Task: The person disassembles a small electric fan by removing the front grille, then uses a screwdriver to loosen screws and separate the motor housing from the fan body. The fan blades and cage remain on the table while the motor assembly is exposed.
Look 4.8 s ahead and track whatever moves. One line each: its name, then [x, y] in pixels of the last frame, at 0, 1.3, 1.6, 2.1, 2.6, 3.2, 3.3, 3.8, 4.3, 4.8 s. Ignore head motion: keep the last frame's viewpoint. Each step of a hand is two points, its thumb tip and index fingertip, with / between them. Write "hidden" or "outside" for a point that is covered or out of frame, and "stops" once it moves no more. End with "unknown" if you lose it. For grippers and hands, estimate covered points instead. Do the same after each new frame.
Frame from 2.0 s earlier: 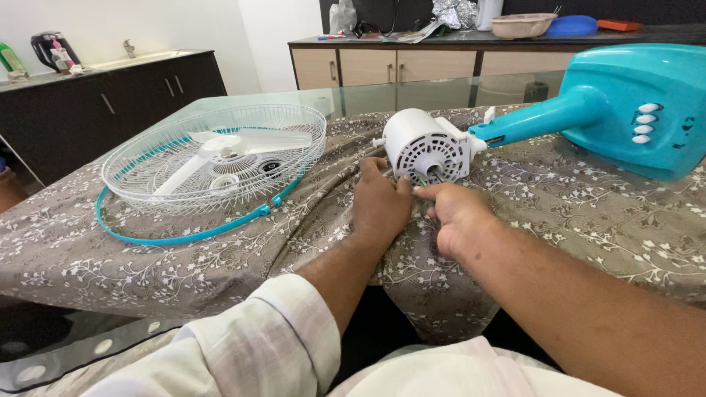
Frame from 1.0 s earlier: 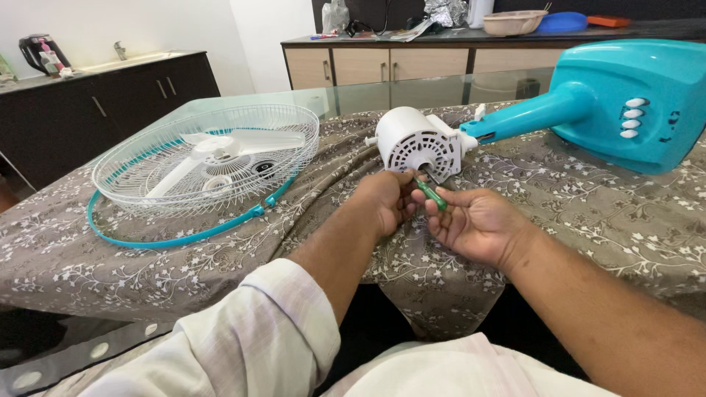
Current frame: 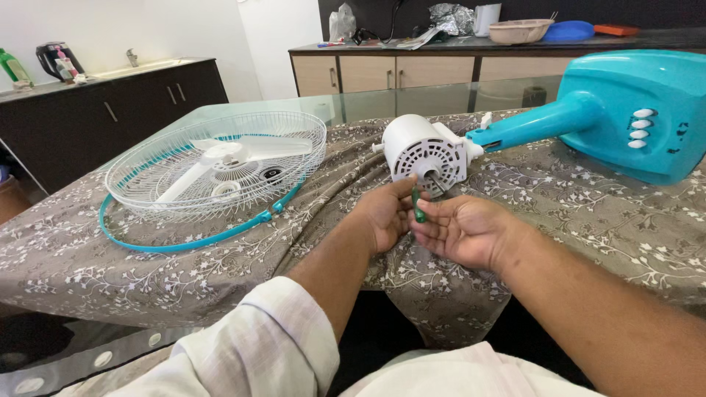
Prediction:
green-handled screwdriver: [417, 205] [416, 209] [416, 210] [420, 214] [411, 208] [490, 148] [505, 184] [488, 195] [489, 194] [482, 194]
left hand: [411, 177]/[421, 191] [411, 184]/[420, 191] [414, 181]/[422, 192] [417, 178]/[423, 189] [408, 186]/[417, 195] [407, 178]/[416, 183] [408, 176]/[415, 183] [410, 169]/[413, 174] [406, 172]/[413, 176] [337, 196]/[332, 199]
right hand: [424, 202]/[418, 203] [424, 207]/[421, 202] [425, 204]/[415, 208] [424, 202]/[412, 208] [427, 207]/[419, 205] [483, 175]/[480, 175] [497, 196]/[507, 184] [487, 210]/[496, 195] [488, 210]/[496, 196] [479, 210]/[492, 195]

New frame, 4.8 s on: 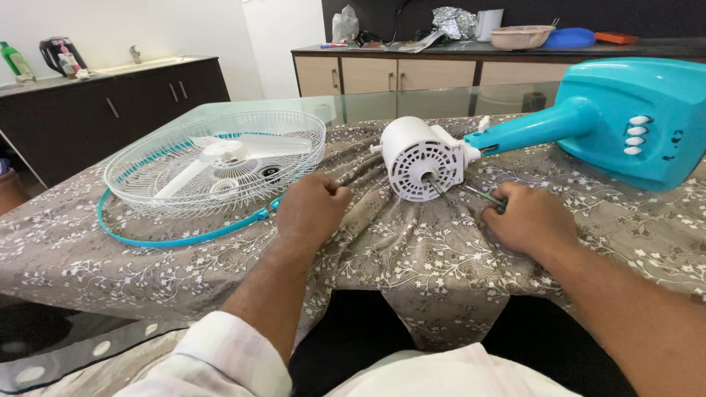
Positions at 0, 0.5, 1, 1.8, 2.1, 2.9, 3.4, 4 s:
green-handled screwdriver: [488, 197] [489, 198] [494, 198] [460, 198] [464, 140] [454, 195] [460, 188] [462, 185]
teal table fan's white motor head: [422, 158] [422, 158] [422, 158] [428, 154] [429, 141] [437, 139] stops
left hand: [343, 194]/[338, 198] [332, 213]/[328, 214] [413, 185]/[386, 172] [405, 187]/[403, 172] [393, 162]/[431, 168] [407, 169]/[432, 173] stops
right hand: [485, 213]/[497, 199] [485, 215]/[498, 203] [489, 211]/[501, 204] [439, 162]/[441, 175] [446, 120]/[451, 136] [452, 173]/[436, 186] [459, 174]/[441, 187] [461, 173]/[444, 185]

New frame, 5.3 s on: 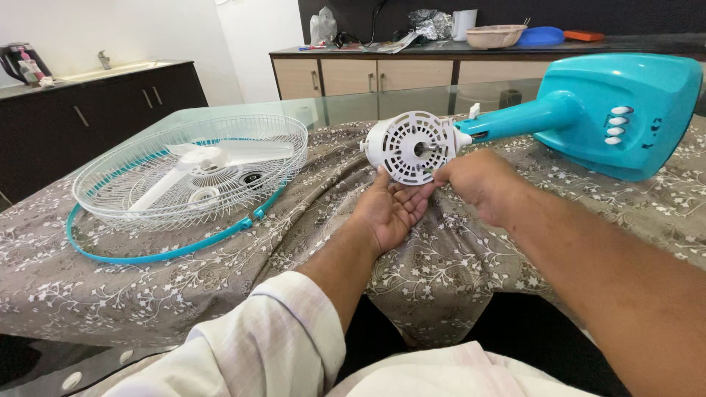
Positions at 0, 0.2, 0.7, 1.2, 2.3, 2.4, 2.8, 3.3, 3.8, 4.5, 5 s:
right hand: [434, 171]/[436, 174] [440, 181]/[449, 178] [438, 180]/[437, 171] [442, 170]/[443, 174] [437, 177]/[449, 164] [435, 179]/[451, 164] [435, 169]/[448, 168] [428, 171]/[450, 161] [431, 169]/[451, 158] [436, 161]/[458, 138] [429, 172]/[448, 158]

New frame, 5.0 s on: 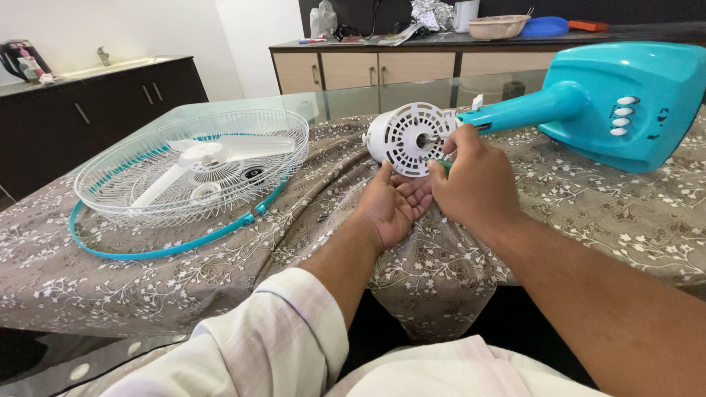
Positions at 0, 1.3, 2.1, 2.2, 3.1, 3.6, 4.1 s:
right hand: [432, 165]/[451, 150] [436, 170]/[443, 157] [433, 171]/[457, 164] [432, 157]/[461, 167] [441, 160]/[458, 169] [442, 188]/[450, 183] [437, 192]/[450, 187]

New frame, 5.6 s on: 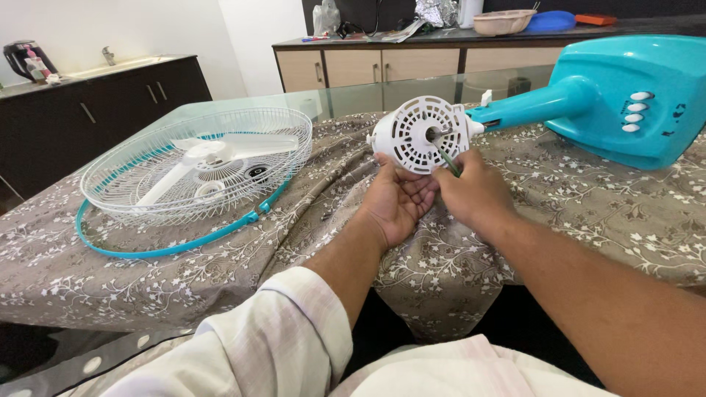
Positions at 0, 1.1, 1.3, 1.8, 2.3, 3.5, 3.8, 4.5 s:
green-handled screwdriver: [449, 162] hidden hidden hidden hidden [444, 146] [442, 147] [438, 154]
left hand: [382, 152]/[420, 171] [390, 160]/[422, 163] [390, 162]/[423, 162] [399, 159]/[424, 160] [400, 160]/[427, 160] [392, 157]/[425, 166] stops
right hand: [439, 170]/[457, 169] [437, 177]/[428, 192] [435, 172]/[429, 188] [426, 168]/[422, 170] [439, 166]/[434, 168] [423, 153]/[433, 154] [423, 152]/[431, 152] [425, 158]/[436, 152]

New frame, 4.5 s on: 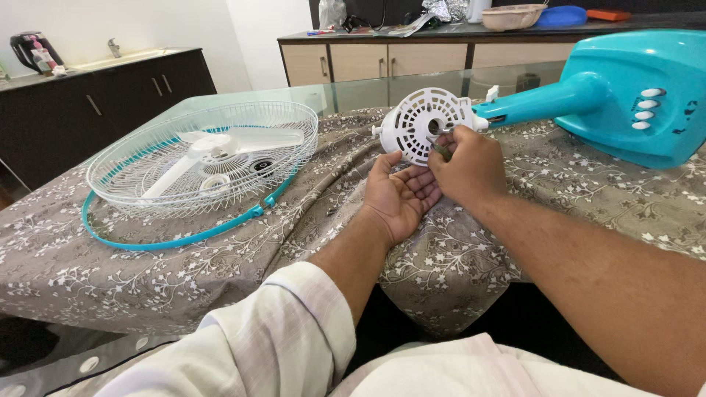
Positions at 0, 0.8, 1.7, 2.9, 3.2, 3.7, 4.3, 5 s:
green-handled screwdriver: [446, 150] [445, 147] [455, 150] [468, 172] [478, 171] [502, 158] [488, 164] [486, 164]
teal table fan's white motor head: [425, 127] [425, 126] [426, 128] [423, 140] stops
left hand: [398, 152]/[433, 163] [399, 151]/[432, 164] [402, 153]/[437, 161] [411, 167]/[426, 173] [414, 169]/[421, 169] [455, 179]/[446, 161] [462, 180]/[457, 174] [325, 212]/[317, 211]
right hand: [433, 153]/[443, 147] [434, 158]/[446, 157] [445, 155]/[471, 143] [461, 171]/[469, 165] [457, 171]/[468, 157] [472, 160]/[472, 164] [466, 172]/[468, 178] [460, 172]/[462, 178]

